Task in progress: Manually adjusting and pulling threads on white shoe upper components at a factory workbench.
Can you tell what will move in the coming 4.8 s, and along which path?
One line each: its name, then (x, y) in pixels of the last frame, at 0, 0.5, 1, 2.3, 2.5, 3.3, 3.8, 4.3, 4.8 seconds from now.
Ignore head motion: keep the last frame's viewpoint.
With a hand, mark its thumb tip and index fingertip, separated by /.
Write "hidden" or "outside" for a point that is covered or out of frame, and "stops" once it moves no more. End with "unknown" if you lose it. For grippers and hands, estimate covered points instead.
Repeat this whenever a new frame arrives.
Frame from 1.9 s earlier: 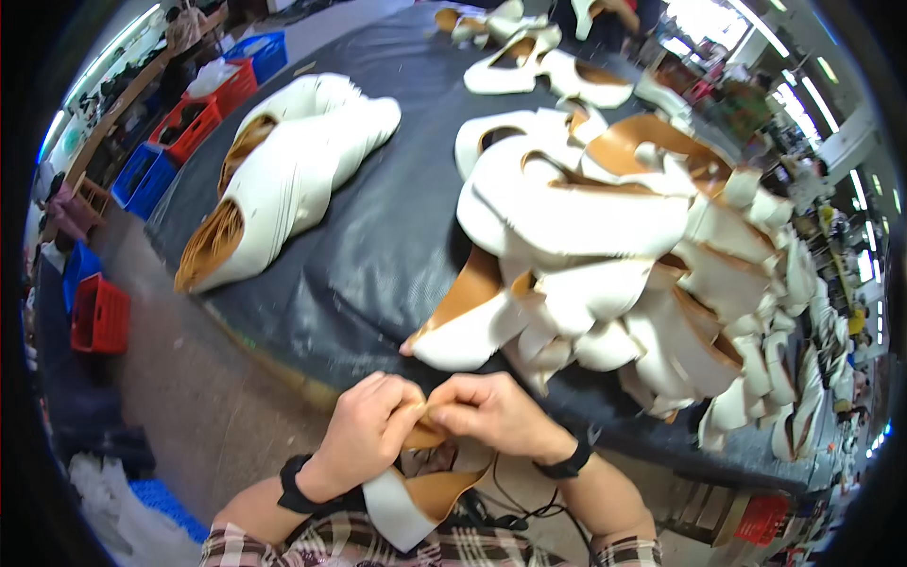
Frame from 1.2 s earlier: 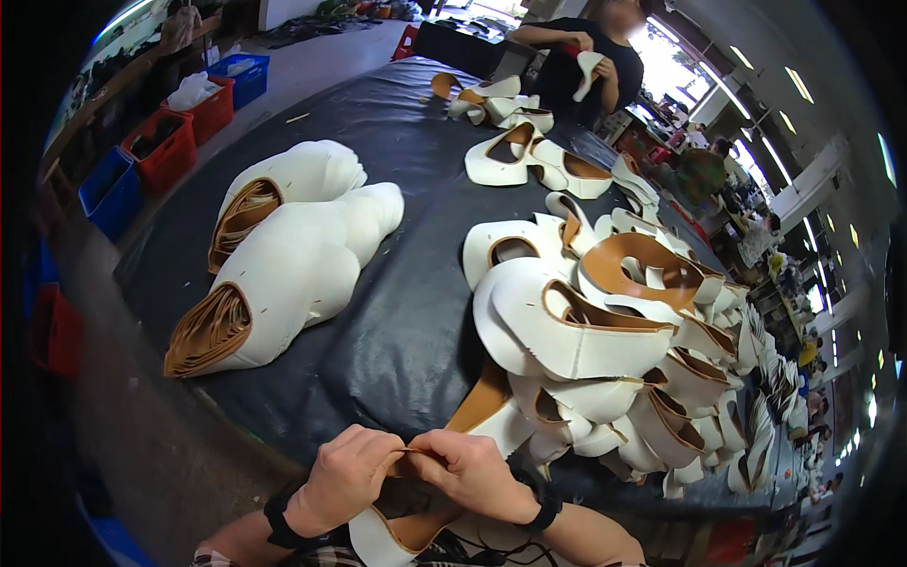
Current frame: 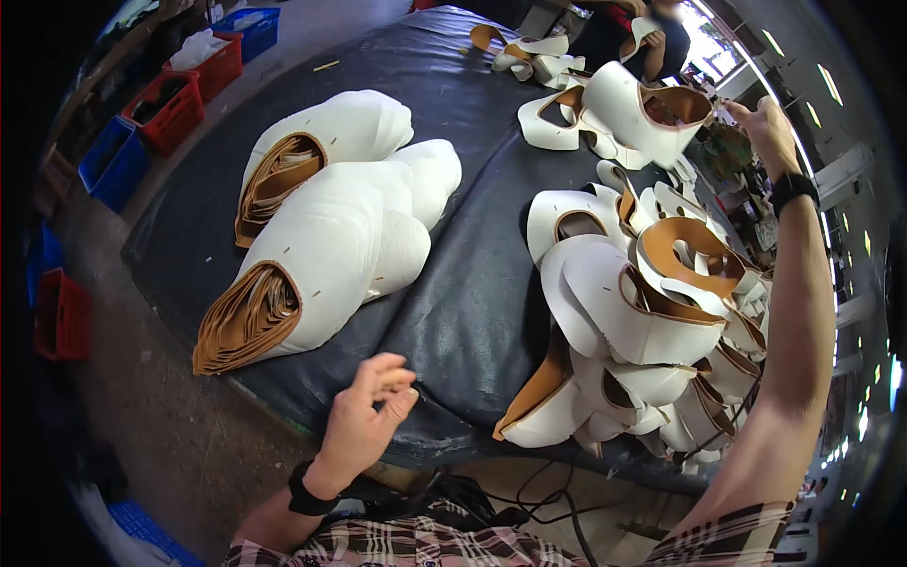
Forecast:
white shoe upper with tan lining: (641, 113) (622, 129) (622, 129) hidden hidden hidden hidden hidden hidden
white shoe upper with tan lining: (645, 312) (616, 302) (627, 304) (506, 509) (511, 511) (503, 520) (497, 522) (488, 526) (486, 524)
left hand: (412, 393)/(397, 360) (421, 402)/(419, 393) (430, 402)/(435, 400) (550, 469)/(551, 461) (542, 477)/(544, 468) (516, 484)/(519, 477) (512, 485)/(513, 478) (507, 479)/(502, 474) (505, 474)/(502, 470)
right hand: (728, 104)/(749, 123) (647, 356)/(665, 330) (671, 351)/(681, 325) (565, 474)/(558, 463) (554, 476)/(544, 469) (531, 474)/(527, 475) (526, 478)/(520, 476) (516, 480)/(509, 478) (515, 477)/(508, 475)

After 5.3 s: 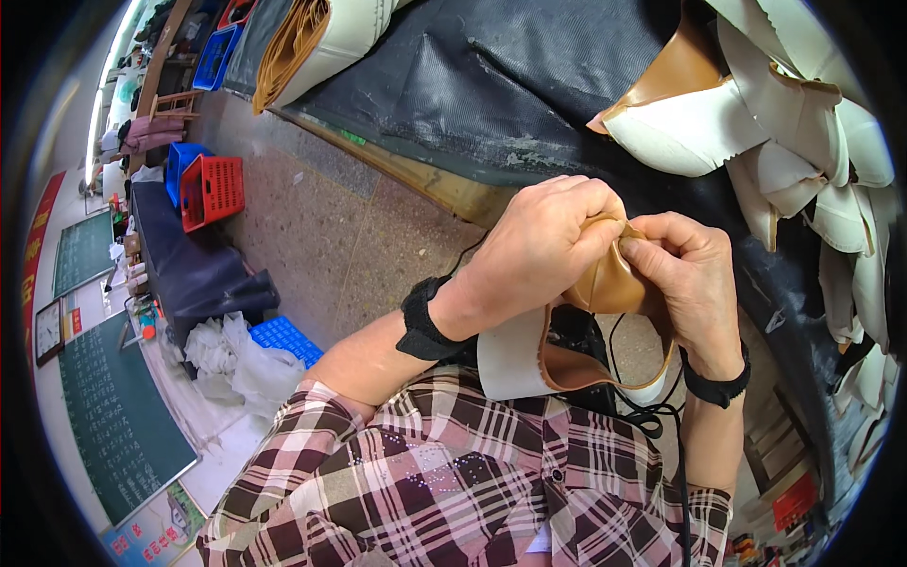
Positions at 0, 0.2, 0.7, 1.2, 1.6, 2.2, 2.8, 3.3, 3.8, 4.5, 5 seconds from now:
white shoe upper with tan lining: (577, 323) (579, 324) (591, 339) (591, 340) (587, 346) (585, 344) (582, 340) (585, 348) (586, 348) (579, 344) (568, 345)
left hand: (610, 226)/(607, 219) (614, 227)/(613, 223) (632, 258)/(631, 228) (629, 260)/(636, 245) (620, 263)/(622, 257) (604, 258)/(602, 247) (595, 244)/(591, 244) (608, 259)/(607, 263) (617, 254)/(606, 261) (598, 241)/(599, 256) (602, 241)/(594, 256)
right hand: (629, 241)/(621, 237) (634, 244)/(625, 239) (668, 261)/(665, 253) (656, 271)/(654, 266) (643, 266)/(644, 263) (631, 259)/(627, 265) (614, 258)/(612, 262) (620, 276)/(617, 281) (625, 279)/(618, 276) (613, 274)/(595, 225) (619, 265)/(588, 216)

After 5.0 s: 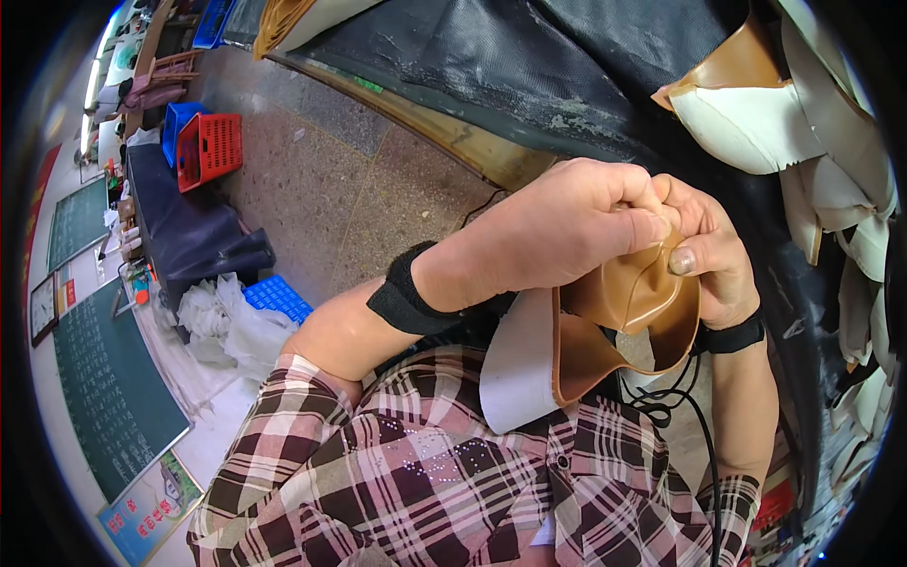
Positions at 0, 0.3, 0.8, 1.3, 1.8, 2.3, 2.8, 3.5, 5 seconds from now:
white shoe upper with tan lining: (588, 329) (589, 329) (601, 341) (601, 314) (592, 186) hidden hidden hidden hidden
left hand: (659, 229)/(646, 243) (651, 231)/(639, 242) (679, 299)/(668, 284) (656, 225)/(660, 227) (557, 5)/outside (568, 84)/(559, 55) (567, 109)/(573, 70) outside (704, 244)/(701, 241)
right hand: (671, 257)/(640, 198) (680, 265)/(654, 197) (681, 305)/(691, 259) (694, 266)/(689, 237) (694, 138)/(693, 99) unknown

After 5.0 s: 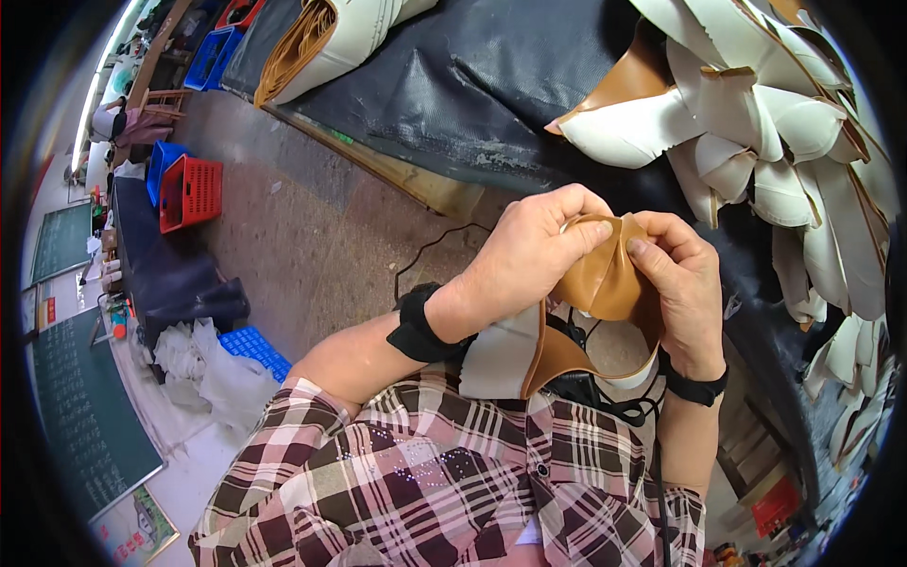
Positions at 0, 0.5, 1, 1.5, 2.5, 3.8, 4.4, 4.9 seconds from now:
right hand: (631, 239)/(620, 228) (620, 248)/(625, 238) (613, 241)/(620, 233) (612, 230)/(616, 224) (614, 233)/(625, 234) (626, 243)/(636, 245) (627, 244)/(639, 244) (622, 233)/(632, 238)

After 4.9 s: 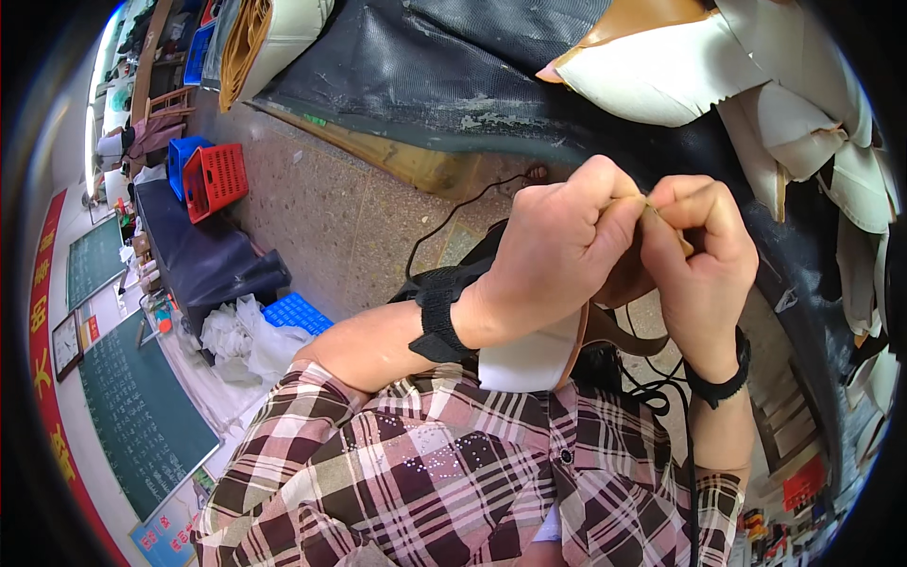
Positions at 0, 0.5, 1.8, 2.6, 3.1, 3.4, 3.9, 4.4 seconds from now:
white shoe upper with tan lining: (570, 333) (563, 340) (512, 317) (503, 333) (555, 447) (542, 478) (67, 217) hidden
left hand: (631, 205)/(628, 202) (628, 210)/(621, 218) (576, 182)/(574, 197) (605, 219)/(588, 235) (683, 295)/(665, 290) (651, 325)/(651, 315) outside outside
right hand: (653, 211)/(666, 220) (645, 243)/(666, 237) (616, 238)/(603, 185) (637, 269)/(625, 202) (689, 310)/(685, 307) (661, 325)/(673, 287) outside unknown

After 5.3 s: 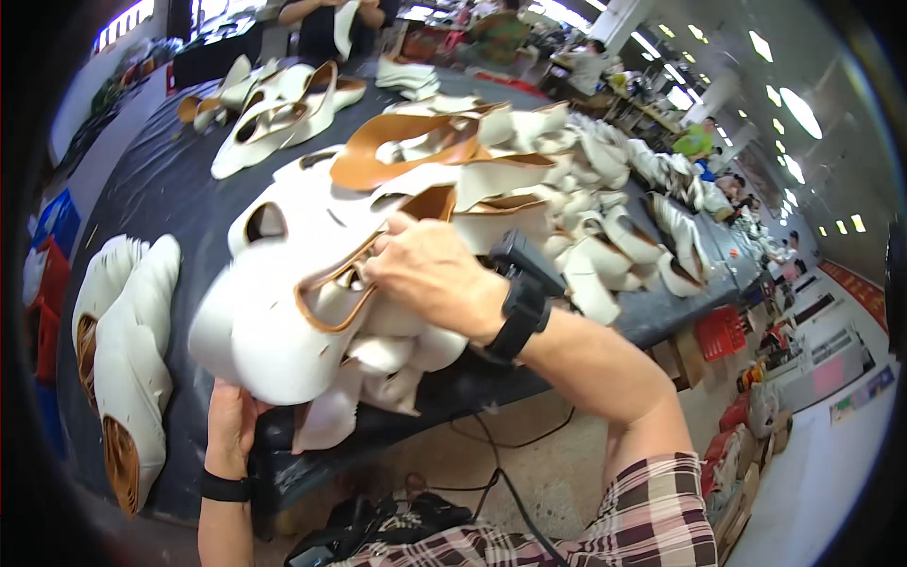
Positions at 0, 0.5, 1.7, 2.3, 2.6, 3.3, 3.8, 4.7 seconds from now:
white shoe upper with tan lining: (319, 301) (378, 188) (418, 480) (401, 494) (409, 498) (402, 497) stops
left hand: (232, 355)/(245, 340) (276, 347)/(264, 327) (359, 467)/(327, 447) (371, 473)/(371, 465) (370, 475)/(369, 470) (371, 482)/(364, 477) (368, 477)/(363, 471) (369, 470)/(366, 473)
right hand: (390, 272)/(386, 268) (522, 208)/(492, 188) (399, 461)/(379, 431) (389, 470)/(386, 469) (386, 461)/(384, 462) (385, 473)/(382, 473) stops

